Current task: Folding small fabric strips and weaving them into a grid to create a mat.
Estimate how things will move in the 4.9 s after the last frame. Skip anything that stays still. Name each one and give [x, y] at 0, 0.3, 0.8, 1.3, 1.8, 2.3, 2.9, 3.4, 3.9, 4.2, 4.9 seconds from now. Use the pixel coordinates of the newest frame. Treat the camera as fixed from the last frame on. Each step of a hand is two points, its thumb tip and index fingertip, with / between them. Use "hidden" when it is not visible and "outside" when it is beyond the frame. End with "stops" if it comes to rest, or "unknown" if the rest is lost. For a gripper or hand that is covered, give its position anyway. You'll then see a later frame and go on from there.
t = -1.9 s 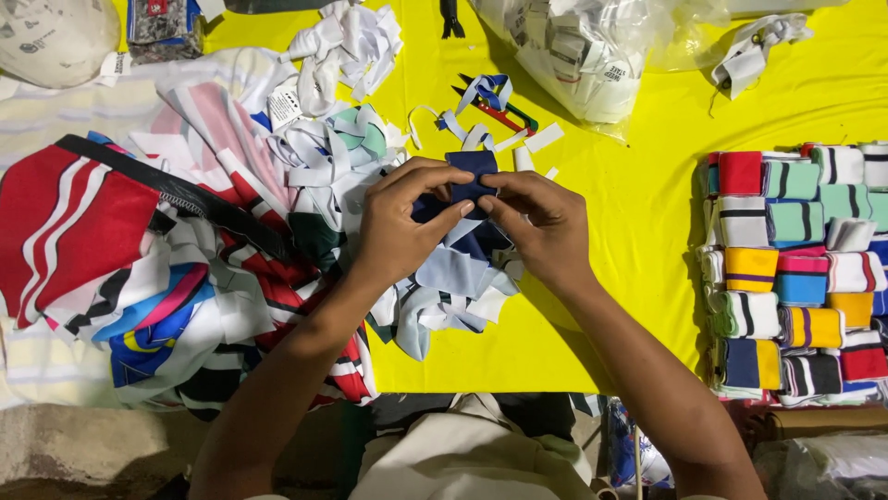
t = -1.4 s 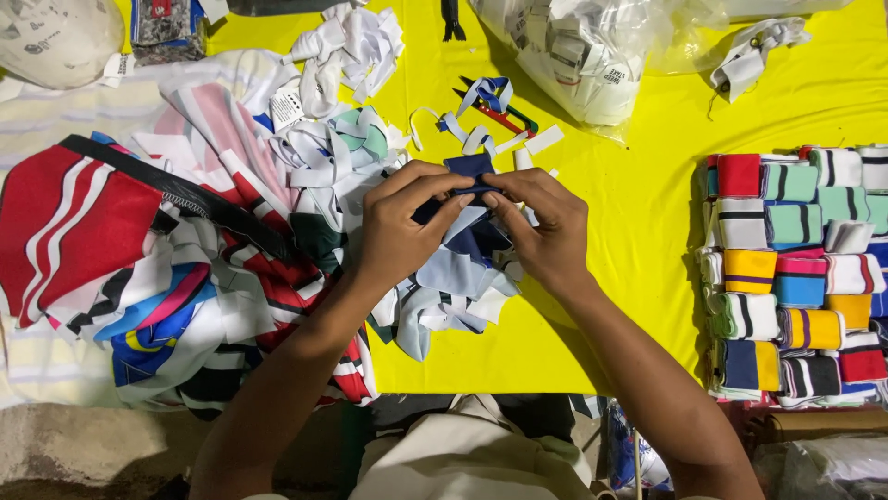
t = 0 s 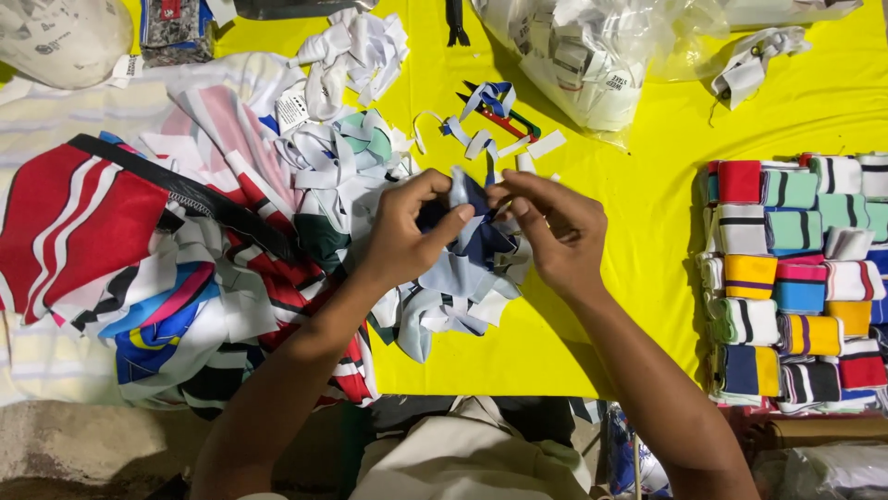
navy fabric strip with pale backing: [473, 208] [480, 194] [478, 190] [483, 213] [485, 215] [484, 218] [477, 189] [481, 180] [480, 207] [479, 198] [495, 190]
left hand: [472, 209]/[458, 215] [467, 209]/[457, 220] [472, 198]/[465, 218] [473, 213]/[466, 236] [488, 227]/[497, 171] [493, 232]/[504, 176] [468, 195]/[471, 189] [477, 197]/[476, 192] [451, 208]/[469, 205] [463, 200]/[458, 161] [484, 213]/[481, 197]
right hand: [516, 201]/[504, 173] [501, 211]/[487, 205] [497, 212]/[509, 184] [488, 215]/[478, 195] [496, 208]/[492, 199] [501, 204]/[489, 206] [510, 201]/[490, 189] [505, 210]/[494, 196] [518, 209]/[494, 202] [490, 217]/[481, 201] [513, 200]/[503, 185]

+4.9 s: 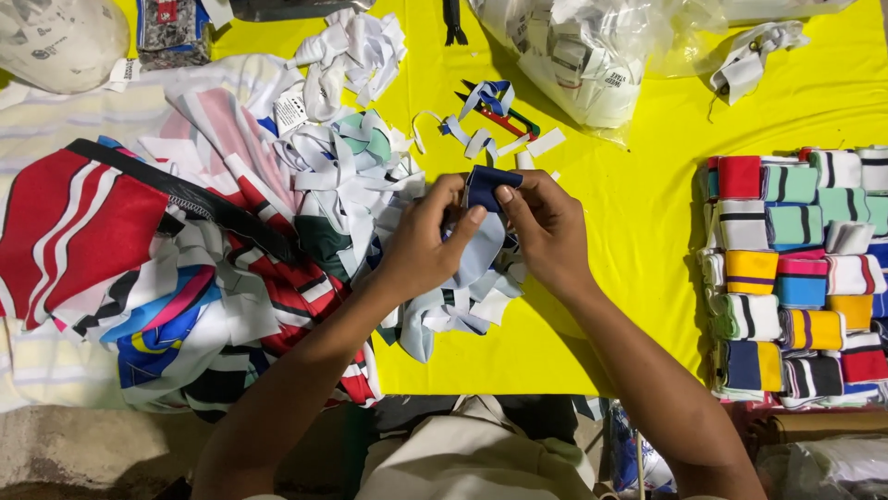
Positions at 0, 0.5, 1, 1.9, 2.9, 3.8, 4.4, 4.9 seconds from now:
navy fabric strip with pale backing: [490, 189] [471, 211] [472, 206] [474, 221] [464, 221] [455, 199] [502, 173] [561, 137]
left hand: [479, 212]/[475, 196] [448, 200]/[471, 179] [461, 200]/[465, 163] [469, 200]/[462, 228] [449, 195]/[471, 178] [445, 189]/[464, 174] [479, 220]/[463, 193] [496, 270]/[495, 264]
right hand: [508, 198]/[498, 183] [500, 211]/[484, 199] [496, 213]/[486, 197] [501, 211]/[489, 218] [490, 221]/[478, 210] [463, 229]/[486, 153] [524, 185]/[517, 174] [588, 144]/[583, 136]

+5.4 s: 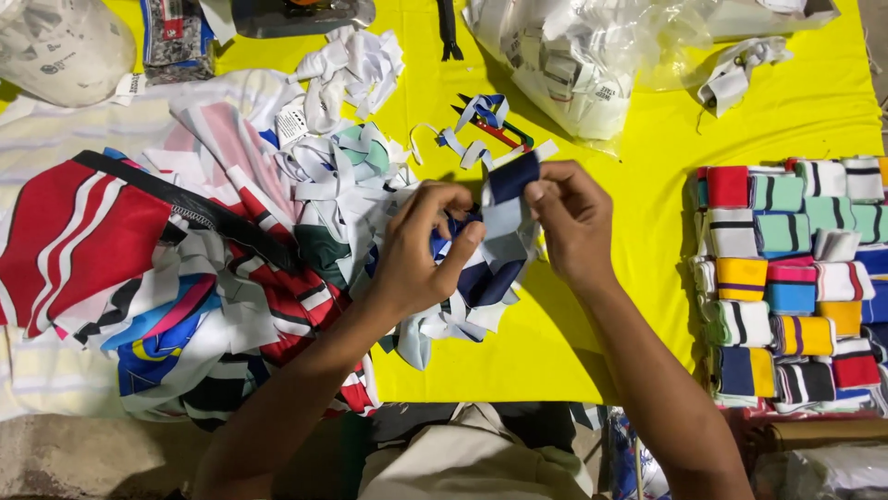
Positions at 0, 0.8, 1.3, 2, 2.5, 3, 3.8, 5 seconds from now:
navy fabric strip with pale backing: [512, 183] [485, 225] [479, 207] [475, 203] [479, 221] [470, 202] [484, 224] [528, 175]
left hand: [481, 227]/[471, 203] [448, 208]/[471, 206] [467, 210]/[464, 176] [473, 218]/[467, 195] [453, 217]/[461, 181] [459, 203]/[462, 193] [465, 221]/[466, 192] [512, 296]/[511, 283]
right hand: [531, 189]/[530, 176] [517, 215]/[493, 206] [502, 206]/[490, 172] [498, 215]/[493, 185] [504, 212]/[494, 201] [496, 218]/[486, 167] [503, 215]/[493, 199] [553, 181]/[557, 161]

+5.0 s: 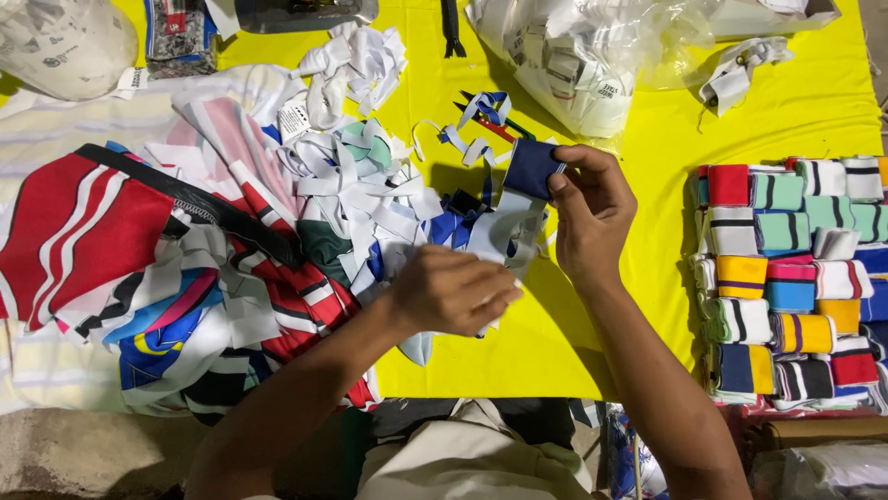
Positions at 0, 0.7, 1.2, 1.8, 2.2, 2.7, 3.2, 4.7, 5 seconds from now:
navy fabric strip with pale backing: [531, 171] [471, 197] [469, 195] [476, 198] [466, 200] [483, 194] [482, 206] [478, 207] [473, 216]
left hand: [514, 292]/[513, 280] [466, 199]/[475, 192] [463, 198]/[470, 183] [470, 207]/[477, 194] [473, 207]/[467, 189] [464, 212]/[467, 193] [469, 208]/[470, 195] [470, 210]/[468, 196] [462, 206]/[467, 206]
right hand: [556, 177]/[560, 157] [483, 225]/[483, 165] [495, 220]/[483, 201] [496, 215]/[499, 167] [481, 220]/[479, 177] [497, 212]/[494, 183] [513, 217]/[495, 195] [500, 226]/[484, 206] [486, 221]/[479, 194]

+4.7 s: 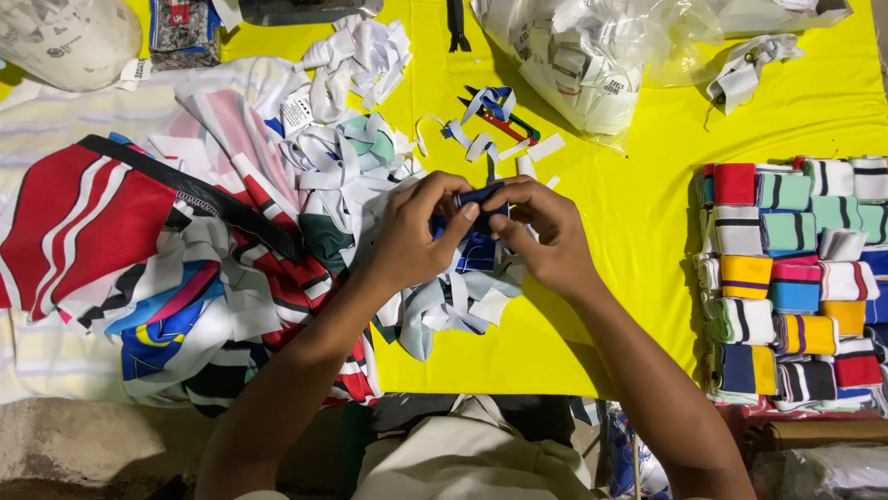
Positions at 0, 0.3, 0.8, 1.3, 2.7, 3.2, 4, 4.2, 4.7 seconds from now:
navy fabric strip with pale backing: [481, 203] [476, 212] [477, 219] [491, 223] outside outside [863, 329] stops
left hand: [473, 206]/[472, 192] [466, 202]/[470, 202] [467, 196]/[471, 216] [495, 207]/[489, 215] outside [851, 320]/[854, 315] [638, 246]/[668, 221] [527, 224]/[548, 204] [466, 207]/[476, 197]
right hand: [503, 223]/[487, 203] [490, 217]/[483, 190] [491, 213]/[477, 209] [502, 236]/[502, 226] outside [887, 355]/outside [691, 268]/[689, 252] [582, 264]/[581, 236] [546, 205]/[537, 187]

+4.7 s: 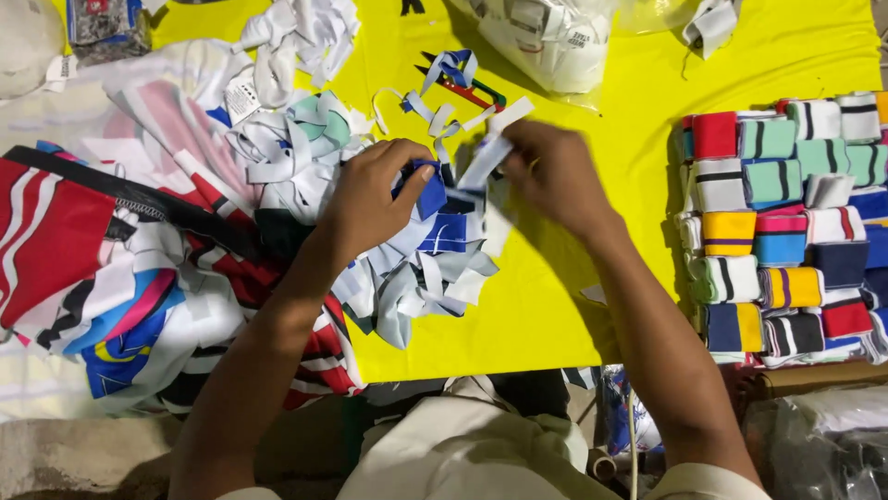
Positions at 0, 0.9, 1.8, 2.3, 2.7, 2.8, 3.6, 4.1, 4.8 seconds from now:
narrow white and blue fabric strip: [484, 160] [503, 186] [455, 153] [469, 195] [474, 196] [476, 200] [440, 176] [457, 183] [464, 188]
left hand: [425, 169]/[434, 158] [461, 213]/[463, 201] [387, 149]/[396, 142] [466, 218]/[461, 189] [467, 206]/[454, 201] [466, 208]/[456, 204] [440, 181]/[431, 202] [450, 188]/[436, 167] [450, 190]/[454, 185]
right hand: [511, 162]/[500, 143] [524, 175]/[540, 165] [534, 153]/[500, 117] [492, 184]/[453, 142] [504, 187]/[463, 167] [506, 190]/[465, 173] [458, 217]/[453, 209] [467, 206]/[466, 187] [470, 193]/[460, 171]

